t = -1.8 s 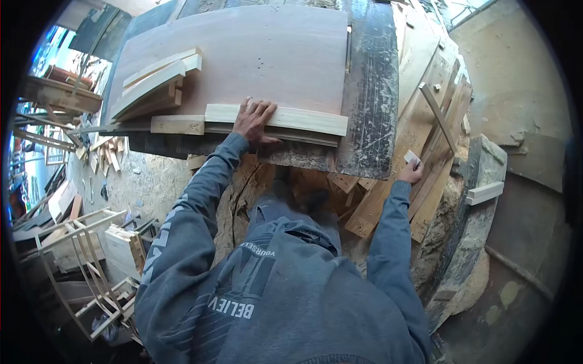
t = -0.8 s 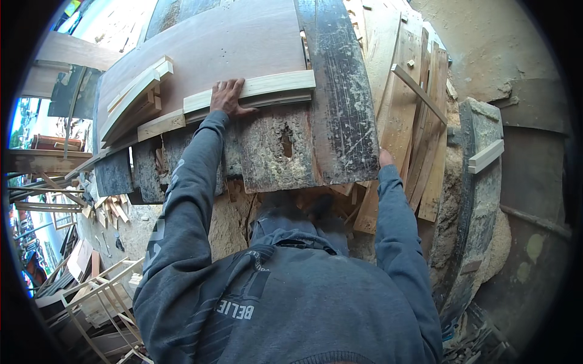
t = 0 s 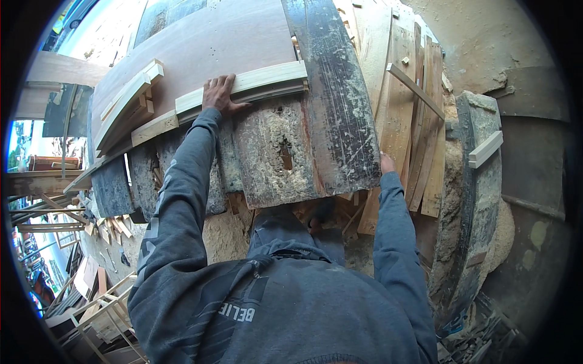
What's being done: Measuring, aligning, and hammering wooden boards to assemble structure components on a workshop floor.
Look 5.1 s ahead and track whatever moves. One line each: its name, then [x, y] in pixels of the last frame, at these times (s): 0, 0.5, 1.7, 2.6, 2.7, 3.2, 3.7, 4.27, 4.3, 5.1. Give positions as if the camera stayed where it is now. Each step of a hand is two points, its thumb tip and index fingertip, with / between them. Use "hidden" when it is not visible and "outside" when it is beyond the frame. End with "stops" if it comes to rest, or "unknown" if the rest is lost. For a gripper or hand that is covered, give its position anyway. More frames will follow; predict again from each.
plywood saw sled with wooden fence: [202, 53] [204, 42] [194, 122] [221, 102] stops
short pale wooden board: [240, 83] [240, 71] [139, 158] [132, 157] stops
short pale wooden board: [487, 152] [487, 152] [487, 152] [487, 152] [487, 152] [487, 152] [491, 152] [462, 223] [459, 226] [256, 203]
small wooden spacer block: hidden hidden hidden [391, 175] [396, 189] hidden hidden [451, 260] [454, 262] [349, 148]
left hand: [248, 105]/[233, 75] [248, 93]/[234, 64] [132, 171]/[120, 150] [170, 188]/[153, 186] [193, 205]/[179, 203] [250, 260]/[245, 257] [264, 268]/[258, 267] [398, 238]/[405, 218] [411, 241]/[423, 218] [270, 201]/[268, 176]
right hand: [379, 151]/[375, 154] [380, 152]/[380, 154] [400, 144]/[404, 146] [395, 174]/[395, 174] [399, 186]/[395, 185] [462, 179]/[463, 181] [473, 160]/[467, 163] [456, 261]/[455, 254] [458, 266]/[456, 259] [346, 160]/[349, 140]

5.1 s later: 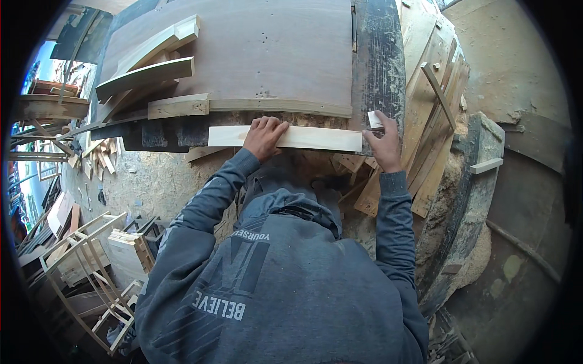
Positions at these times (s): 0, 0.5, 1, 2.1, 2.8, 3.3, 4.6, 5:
plywood saw sled with wooden fence: [248, 53] [248, 53] [248, 53] [248, 49] [250, 11] outside outside outside
short pale wooden board: [285, 137] [272, 124] [261, 123] [284, 125] [292, 70] [294, 46] [293, 19] [292, 35]
small wooden spacer block: [374, 119] [333, 109] [325, 112] [369, 21] stops
left hand: [280, 152]/[287, 124] [286, 145]/[294, 115] [284, 145]/[294, 116] [287, 136]/[286, 97] [280, 81]/[286, 48] [282, 55]/[289, 25] [286, 29]/[290, 4] [287, 47]/[291, 18]
right hand: [370, 128]/[378, 111] [351, 122]/[350, 118] [353, 125]/[349, 118] [392, 125]/[400, 117] [396, 132]/[397, 135] stops

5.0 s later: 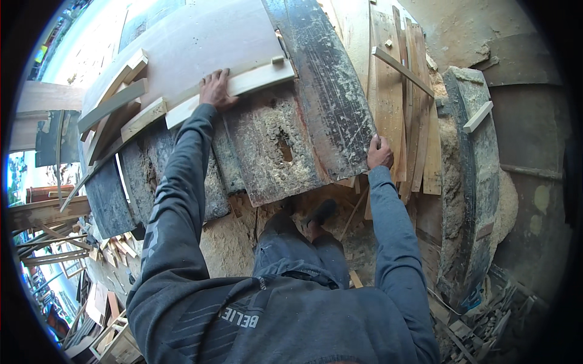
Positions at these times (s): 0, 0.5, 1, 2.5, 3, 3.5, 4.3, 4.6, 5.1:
plywood saw sled with wooden fence: [189, 45] [201, 125] [200, 130] [194, 127] [193, 101] [186, 75] [187, 57] [184, 51] [187, 70]
short pale wooden board: [230, 87] [258, 195] [263, 230] [250, 157] [241, 127] [232, 95] [226, 73] [223, 66] [232, 92]
small wooden spacer block: [278, 60] [309, 172] [331, 252] [388, 132] [380, 125] stops
left hand: [236, 97]/[226, 68] [272, 200]/[255, 165] [259, 217]/[254, 217] [269, 180]/[251, 143] [255, 150]/[240, 116] [246, 117]/[231, 85] [240, 92]/[225, 64] [239, 85]/[223, 57] [249, 100]/[223, 89]
right hand: [375, 136]/[376, 138] [316, 171]/[315, 157] [330, 225]/[325, 221] [397, 126]/[398, 126] [390, 126]/[391, 131] [389, 128]/[391, 133] [388, 130]/[391, 135] [385, 129]/[389, 133] [381, 125]/[384, 128]

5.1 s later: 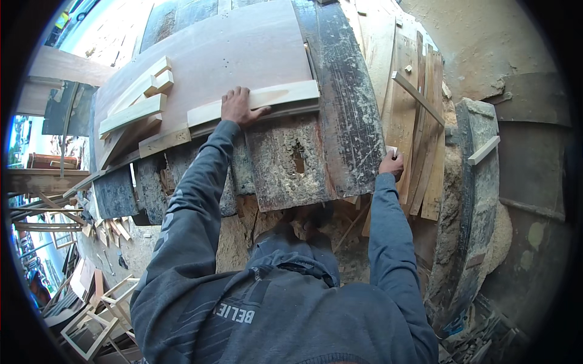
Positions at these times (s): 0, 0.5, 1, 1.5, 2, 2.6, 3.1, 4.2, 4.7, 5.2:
plywood saw sled with wooden fence: [211, 68] [205, 118] [202, 118] [221, 104] stops
short pale wooden board: [255, 99] [240, 149] [126, 135] stops
short pale wooden board: [484, 149] [484, 149] [484, 149] [484, 149] [484, 149] [482, 151] [482, 184] [359, 270] [258, 207] [249, 190]
small wooden spacer block: [392, 151] [393, 152] [395, 153] [413, 174] [471, 190] hidden hidden [433, 245] [323, 191] [294, 173]
left hand: [270, 109]/[246, 93] [268, 159]/[246, 133] [139, 143]/[127, 131] [168, 195]/[161, 186] [256, 272]/[254, 273] [255, 294]/[250, 293] [303, 242]/[296, 235] [330, 244]/[323, 219] [265, 201]/[262, 179] [268, 195]/[265, 166]
right hand: [391, 149]/[393, 153] [398, 145]/[401, 148] [400, 146]/[404, 148] [406, 169]/[407, 168] [460, 184]/[457, 181] [461, 151]/[460, 150] [471, 211]/[466, 210] [424, 208]/[423, 201] [352, 172]/[348, 162] [331, 164]/[327, 159]

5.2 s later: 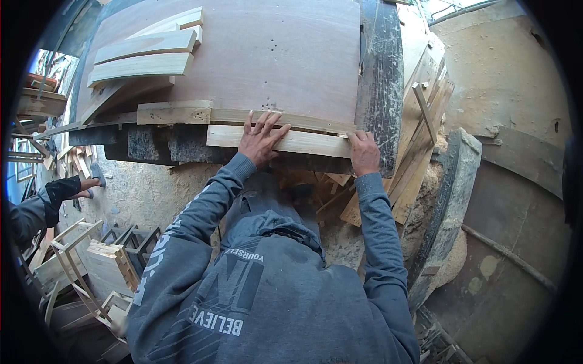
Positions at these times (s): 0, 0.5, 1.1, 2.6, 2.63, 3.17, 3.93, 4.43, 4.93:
plywood saw sled with wooden fence: [251, 59] [251, 59] [251, 59] [269, 3] [270, 3] outside outside outside outside
short pale wooden board: [281, 140] [275, 141] [280, 142] [304, 66] [304, 63] [305, 50] [306, 40] [304, 32] [302, 41]
small wooden spacer block: [344, 136] [338, 135] [346, 140] [392, 71] stops
left hand: [276, 153]/[287, 123] [284, 154]/[288, 113] [294, 152]/[299, 126] [288, 74]/[294, 41] [288, 73]/[295, 40] [289, 59]/[296, 29] [293, 50]/[297, 21] [293, 42]/[299, 15] [296, 52]/[298, 24]
right hand: [352, 141]/[349, 135] [353, 140]/[350, 131] [352, 138]/[349, 130] [384, 145]/[395, 144] [384, 145]/[395, 144] [384, 147]/[395, 145] [384, 147]/[394, 146] [383, 147]/[394, 146] [384, 160]/[396, 158]

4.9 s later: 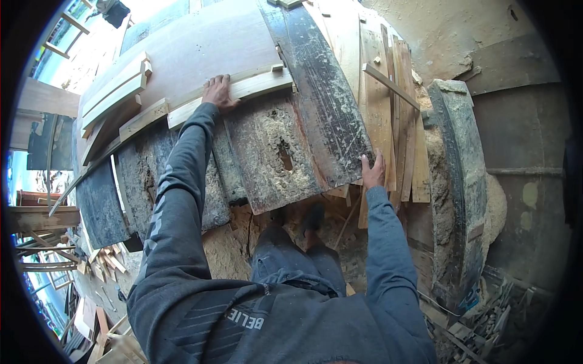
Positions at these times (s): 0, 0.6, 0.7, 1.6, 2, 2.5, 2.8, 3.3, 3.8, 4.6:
plywood saw sled with wooden fence: [191, 50] [201, 139] [202, 142] [202, 142] [202, 142] [199, 144] [204, 132] [196, 92] [195, 72] [193, 60]
short pale wooden board: [230, 92] [259, 201] [259, 203] [269, 152] [262, 162] [252, 166] [252, 168] [237, 120] [232, 101] [228, 87]
small wooden spacer block: [277, 67] [310, 170] [310, 171] [356, 187] [358, 189] [375, 134] [372, 135] [370, 138] stops
left hand: [237, 101]/[226, 76] [273, 209]/[250, 183] [268, 209]/[237, 205] [275, 162]/[270, 137] [265, 170]/[261, 148] [264, 184]/[247, 153] [261, 189]/[245, 155] [245, 141]/[230, 109] [241, 123]/[225, 92] [236, 105]/[222, 77]
right hand: [364, 156]/[377, 148] [314, 178]/[312, 165] [316, 178]/[314, 169] [362, 191]/[361, 186] [363, 192]/[363, 186] [376, 140]/[378, 136] [374, 135]/[374, 136] [369, 137]/[368, 140] stops

